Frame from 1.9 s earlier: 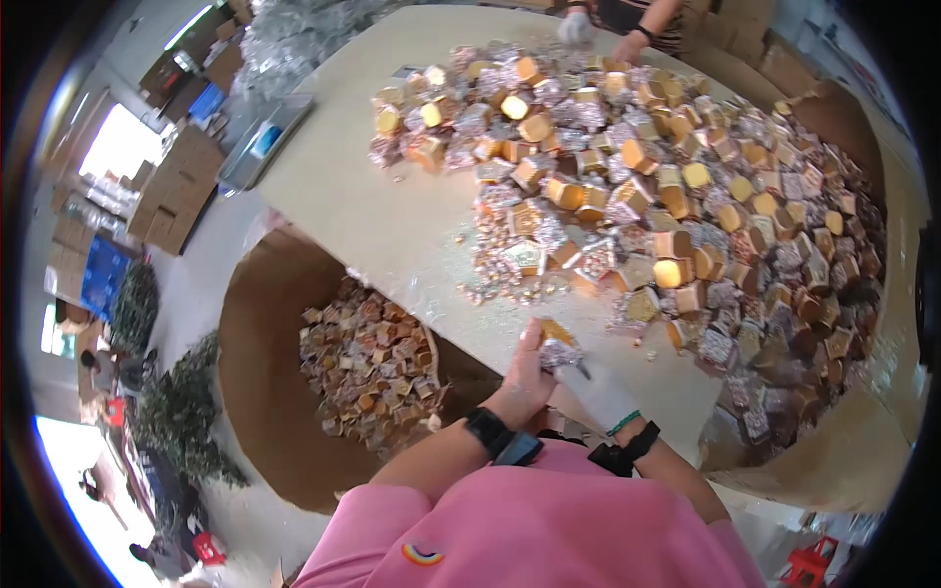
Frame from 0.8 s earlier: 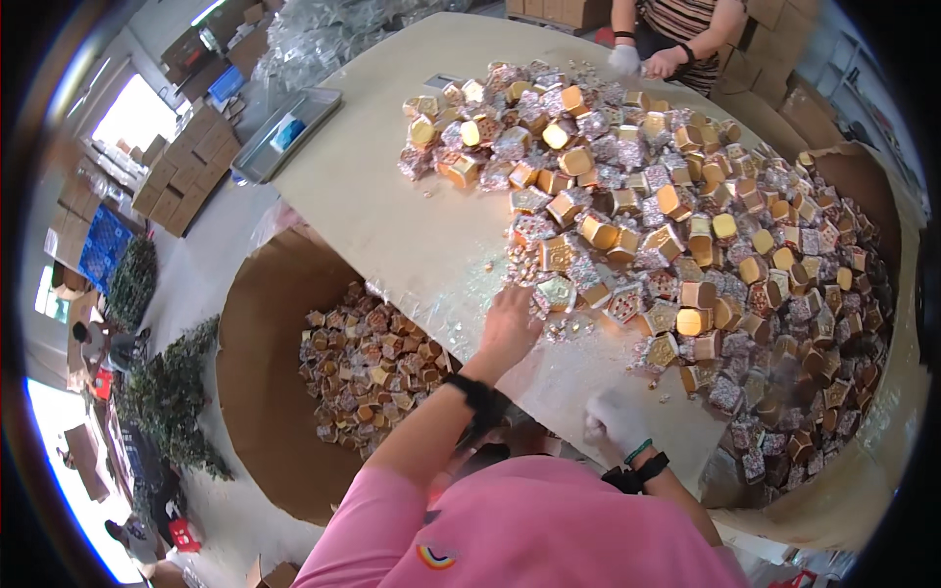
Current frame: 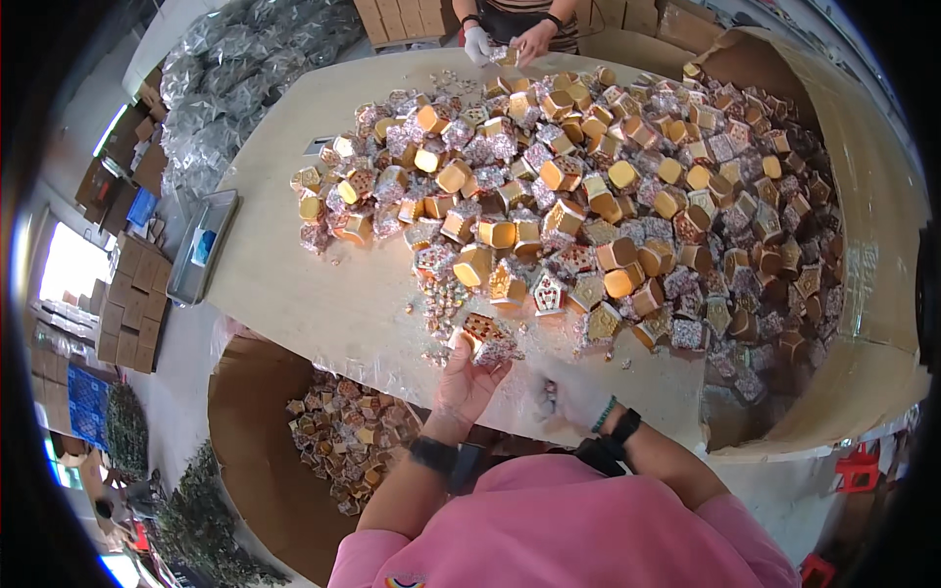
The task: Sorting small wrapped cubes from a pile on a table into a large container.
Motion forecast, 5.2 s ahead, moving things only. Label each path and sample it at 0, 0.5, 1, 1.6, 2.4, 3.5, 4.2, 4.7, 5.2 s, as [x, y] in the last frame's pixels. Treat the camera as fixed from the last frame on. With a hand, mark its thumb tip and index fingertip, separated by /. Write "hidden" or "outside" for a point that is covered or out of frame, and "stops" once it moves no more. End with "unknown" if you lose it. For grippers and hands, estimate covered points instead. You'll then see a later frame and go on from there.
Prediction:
gingerbread house ornament: [487, 341] [490, 373] [483, 395] hidden hidden hidden hidden hidden hidden
gingerbread house ornament: [507, 284] [507, 284] [507, 284] [507, 284] [508, 330] [489, 405] hidden hidden hidden
gingerbread house ornament: [600, 323] [600, 323] [600, 323] [600, 323] [600, 323] [600, 323] [600, 323] [591, 336] [543, 367]
small metal trimming tool: [548, 391] [528, 391] [514, 408] hidden hidden hidden hidden hidden hidden
left hand: [458, 339]/[480, 326] [457, 356]/[477, 347] [458, 371]/[482, 370] [346, 406]/[321, 396] [507, 350]/[493, 319] [461, 388]/[472, 383] [533, 361]/[520, 349] [587, 345]/[581, 350] [523, 367]/[532, 357]
right hand: [540, 374]/[544, 393] [507, 399]/[524, 395] [494, 418]/[510, 410] [549, 388]/[556, 406] [591, 392]/[593, 405] [514, 401]/[519, 421] [576, 393]/[569, 394] [612, 403]/[613, 417] [559, 394]/[550, 407]

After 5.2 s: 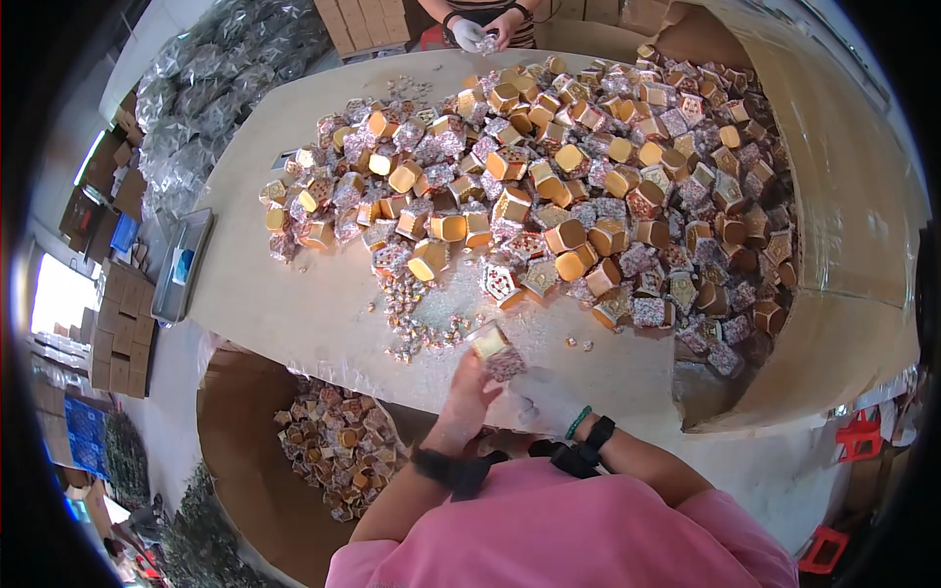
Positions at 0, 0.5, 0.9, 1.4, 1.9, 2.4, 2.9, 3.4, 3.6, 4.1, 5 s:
gingerbread house ornament: [497, 353] [486, 376] [474, 381] [331, 440] hidden hidden hidden hidden hidden hidden hidden
gingerbread house ornament: [426, 260] [426, 260] [426, 260] [426, 260] [426, 257] [456, 315] [471, 376] [303, 389] [281, 415] hidden hidden
left hand: [477, 354]/[489, 345] [455, 351]/[473, 352] [448, 356]/[476, 360] [310, 422]/[302, 422] [438, 269]/[413, 263] [445, 338]/[435, 306] [473, 398]/[461, 354] [305, 401]/[329, 386] [317, 388]/[338, 383] [388, 258]/[373, 272] [413, 255]/[391, 262]
right hand: [517, 380]/[512, 393] [495, 398]/[505, 392] [496, 404]/[494, 398] [536, 356]/[541, 339] [573, 357]/[576, 353] [551, 340]/[545, 358] [499, 365]/[501, 400] [505, 346]/[503, 357] [506, 362]/[501, 359] [562, 363]/[565, 355] [560, 368]/[557, 370]

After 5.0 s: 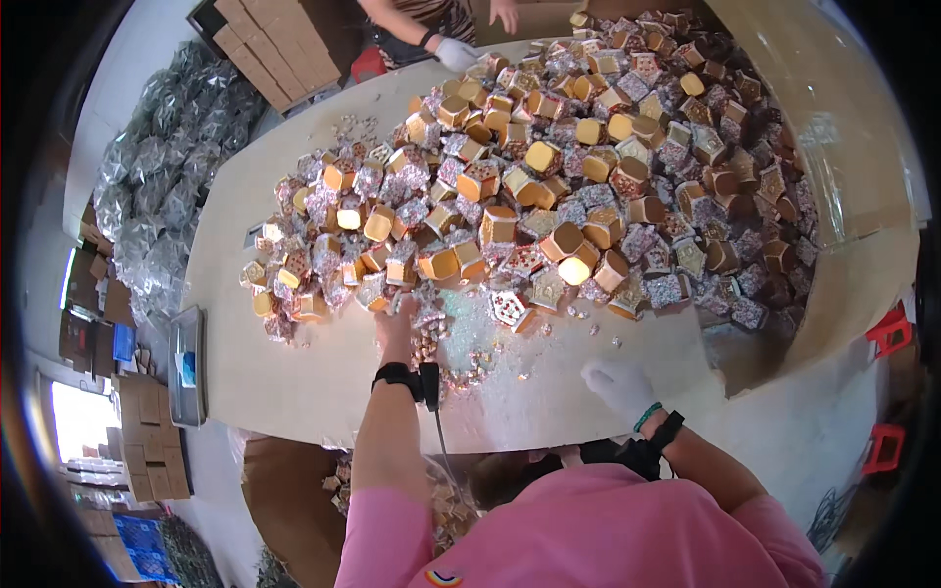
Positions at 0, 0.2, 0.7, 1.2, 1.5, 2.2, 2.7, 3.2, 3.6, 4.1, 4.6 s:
gingerbread house ornament: [422, 301] [415, 298] [485, 372] [494, 418] [486, 420] hidden hidden hidden hidden hidden hidden
gingerbread house ornament with white trim: [512, 310] [512, 310] [512, 310] [512, 310] [512, 310] [512, 310] [509, 294] [493, 394] [492, 426] [426, 464] hidden
left hand: [410, 298]/[391, 309] [429, 294]/[395, 299] [474, 364]/[472, 360] [481, 399]/[481, 405] [484, 407]/[474, 411] [473, 389]/[442, 364] [527, 318]/[496, 282] [460, 384]/[500, 370] [485, 408]/[494, 405] [404, 447]/[417, 449] [442, 395]/[396, 385]
right hand: [592, 374]/[589, 374] [594, 379]/[588, 379] [515, 402]/[522, 384] [504, 457]/[513, 438] [515, 466]/[514, 452] [578, 356]/[571, 333] [611, 375]/[609, 366] [528, 383]/[535, 394] [512, 444]/[527, 430] [526, 407]/[530, 402] [593, 364]/[594, 344]

